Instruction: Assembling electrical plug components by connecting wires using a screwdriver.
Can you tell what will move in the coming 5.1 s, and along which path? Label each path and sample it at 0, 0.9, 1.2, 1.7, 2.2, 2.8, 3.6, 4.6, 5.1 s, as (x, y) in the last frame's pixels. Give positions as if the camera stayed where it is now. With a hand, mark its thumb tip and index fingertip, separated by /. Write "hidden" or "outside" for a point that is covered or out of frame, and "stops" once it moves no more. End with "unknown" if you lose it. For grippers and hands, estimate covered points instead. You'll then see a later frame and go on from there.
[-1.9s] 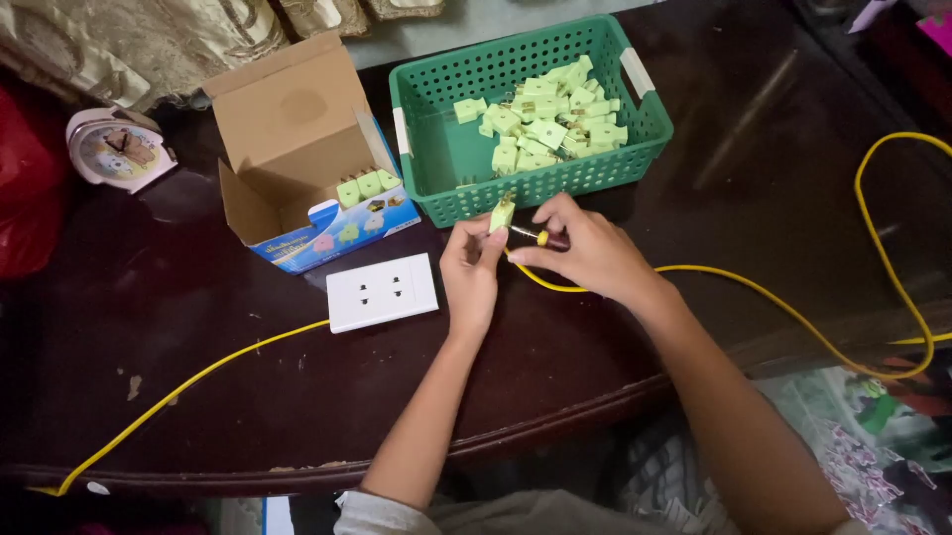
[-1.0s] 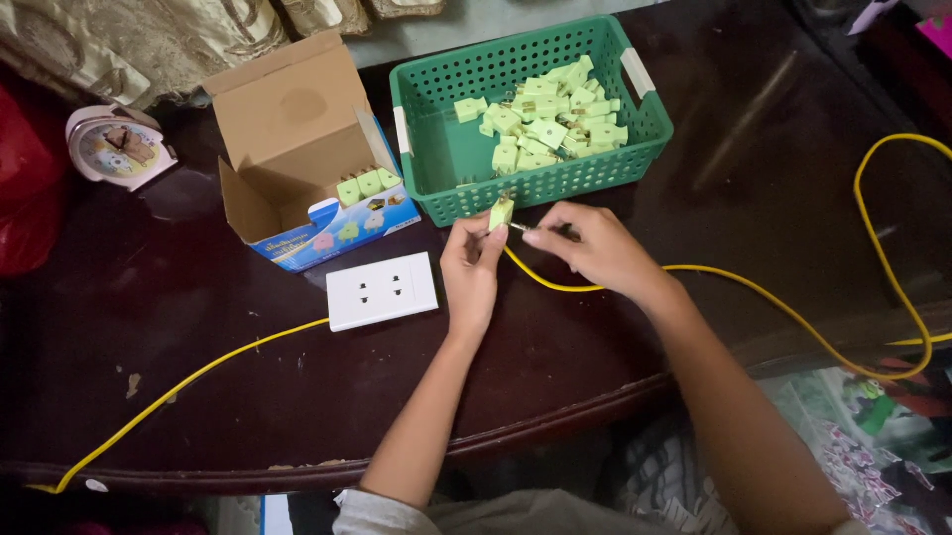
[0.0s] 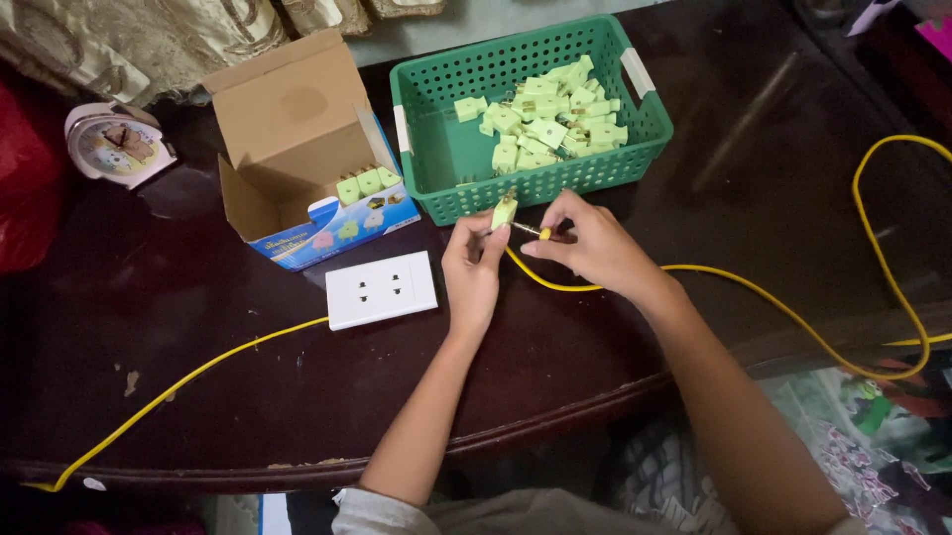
red and yellow screwdriver: (543, 233) (537, 232) (541, 235) (536, 234) (526, 229) (524, 231) (522, 232) (584, 211) (606, 204)
left hand: (508, 223)/(503, 219) (506, 222)/(500, 217) (506, 223)/(500, 218) (507, 223)/(501, 216) (507, 224)/(500, 220) (506, 224)/(499, 219) (504, 228)/(501, 226) (508, 234)/(488, 205) (499, 230)/(478, 201)
right hand: (532, 249)/(549, 227) (539, 218)/(539, 238) (529, 256)/(545, 227) (531, 222)/(527, 223) (533, 227)/(536, 245) (534, 241)/(536, 243) (532, 240)/(534, 242) (577, 221)/(590, 208) (509, 211)/(492, 232)

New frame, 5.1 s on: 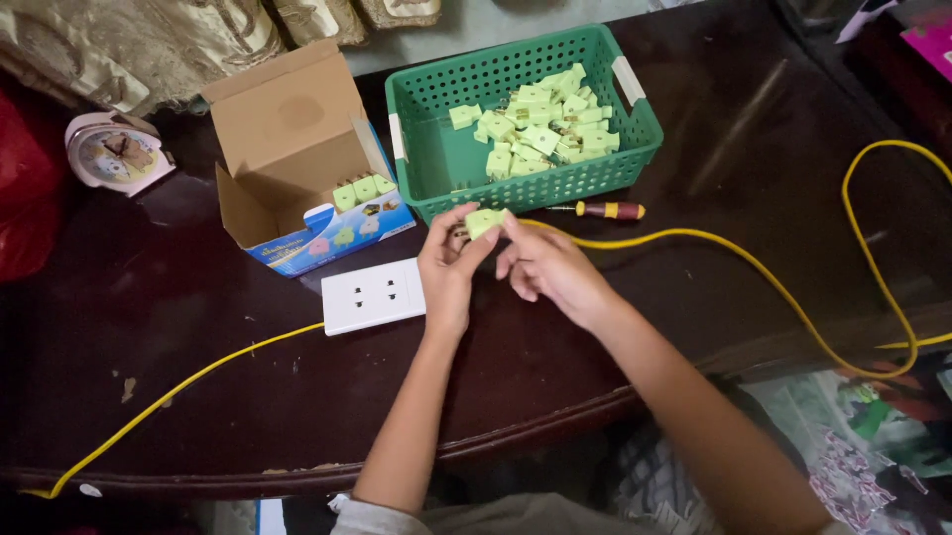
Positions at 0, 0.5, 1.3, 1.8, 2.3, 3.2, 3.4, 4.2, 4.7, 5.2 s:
light green plug on yellow cable: (483, 223) (435, 273) (387, 267) (383, 274) (389, 266) (385, 273) (383, 273) (383, 273) (384, 271) (397, 241)
left hand: (495, 234)/(473, 205) (405, 315)/(333, 255) (405, 318)/(339, 263) (401, 322)/(339, 268) (405, 321)/(340, 269) (401, 321)/(336, 268) (403, 321)/(337, 267) (403, 322)/(337, 268) (404, 318)/(340, 267) (408, 312)/(337, 254)
right hand: (504, 214)/(487, 235) (433, 275)/(432, 260) (379, 286)/(395, 271) (372, 296)/(375, 265) (380, 277)/(375, 257) (381, 291)/(392, 275) (376, 294)/(386, 276) (376, 289)/(385, 249) (374, 284)/(378, 263) (390, 240)/(387, 219)

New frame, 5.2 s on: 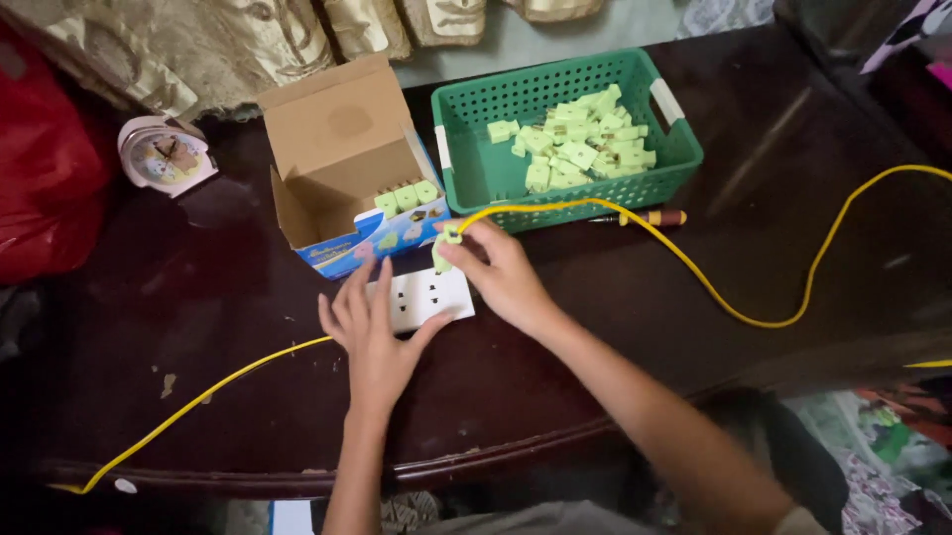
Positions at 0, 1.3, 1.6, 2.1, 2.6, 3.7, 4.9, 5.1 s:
light green plug on yellow cable: (446, 248) (561, 278) stops
red and yellow screwdriver: (646, 218) (649, 224) (682, 216) (595, 230) (588, 235) (568, 243) (575, 238) (574, 238)
left hand: (451, 319)/(387, 259) (567, 295)/(566, 260) (567, 295)/(558, 263) stops
right hand: (441, 247)/(437, 227) (658, 234)/(677, 211) (683, 223)/(690, 202) (586, 227)/(607, 209) (581, 233)/(602, 219) (569, 243)/(556, 209) (570, 207)/(565, 191) (569, 211)/(575, 205)

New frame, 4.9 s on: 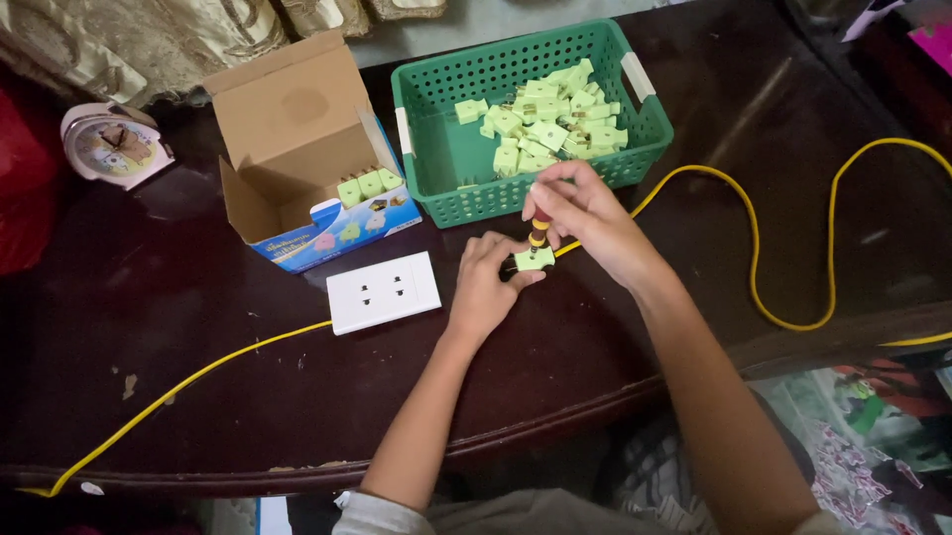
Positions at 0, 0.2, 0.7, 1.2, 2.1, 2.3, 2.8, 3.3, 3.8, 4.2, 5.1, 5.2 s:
right hand: (537, 191)/(533, 175) (535, 196)/(544, 189) (554, 179)/(529, 171) (542, 192)/(545, 188) (542, 181)/(546, 188) (536, 186)/(546, 187) (558, 172)/(539, 169) (544, 175)/(547, 181) (534, 199)/(531, 193) (551, 173)/(531, 171) (525, 200)/(531, 182) (532, 190)/(537, 175)

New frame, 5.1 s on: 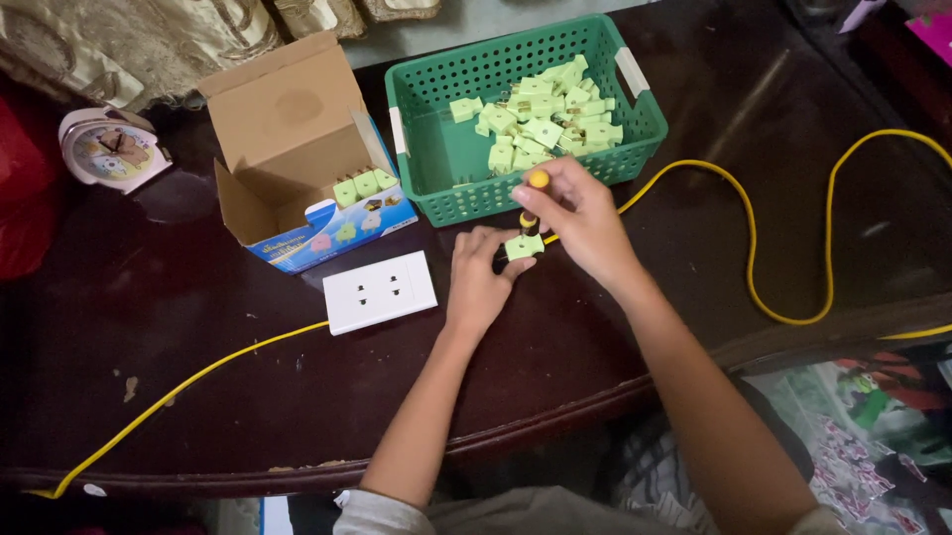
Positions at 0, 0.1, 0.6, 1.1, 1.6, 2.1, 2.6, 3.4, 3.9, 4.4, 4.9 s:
right hand: (520, 197)/(526, 179) (527, 186)/(531, 172) (520, 205)/(508, 186) (528, 185)/(516, 162) (530, 185)/(515, 178) (523, 193)/(522, 188) (522, 192)/(526, 188) (531, 178)/(527, 186) (540, 169)/(525, 161) (535, 174)/(526, 183) (521, 184)/(523, 181)

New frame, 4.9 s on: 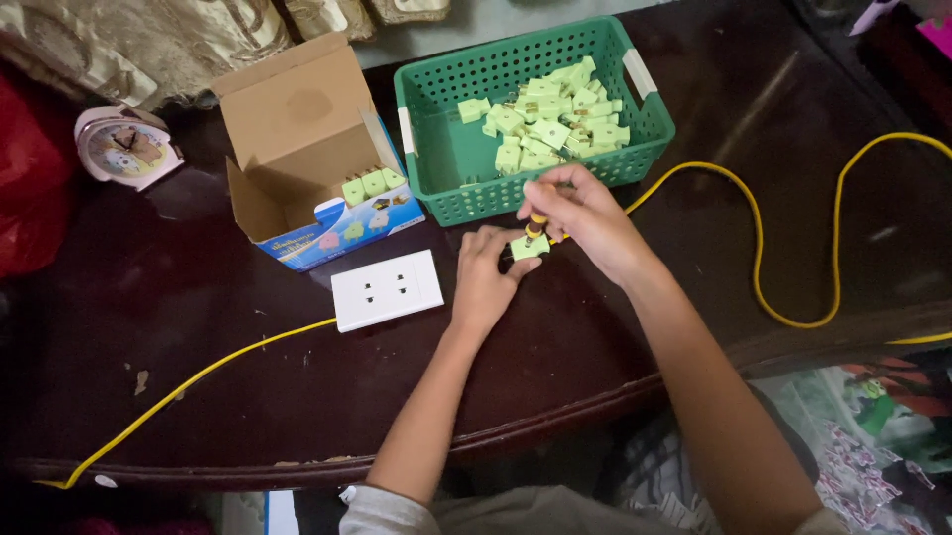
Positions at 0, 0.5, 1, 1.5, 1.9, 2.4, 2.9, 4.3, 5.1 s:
light green plug on yellow cable: (530, 247) (528, 247) (529, 247) (528, 246) (528, 246) (521, 242) (528, 254) (529, 273) (530, 273)
red and yellow screwdriver: (537, 223) (535, 211) (531, 211) (531, 213) (536, 205) (545, 190) (536, 199) (545, 202) (575, 200)
right hand: (528, 184)/(531, 181) (536, 179)/(527, 179) (534, 180)/(520, 180) (522, 203)/(523, 186) (528, 190)/(529, 171) (546, 175)/(549, 158) (534, 182)/(536, 170) (547, 183)/(554, 181) (582, 189)/(616, 180)

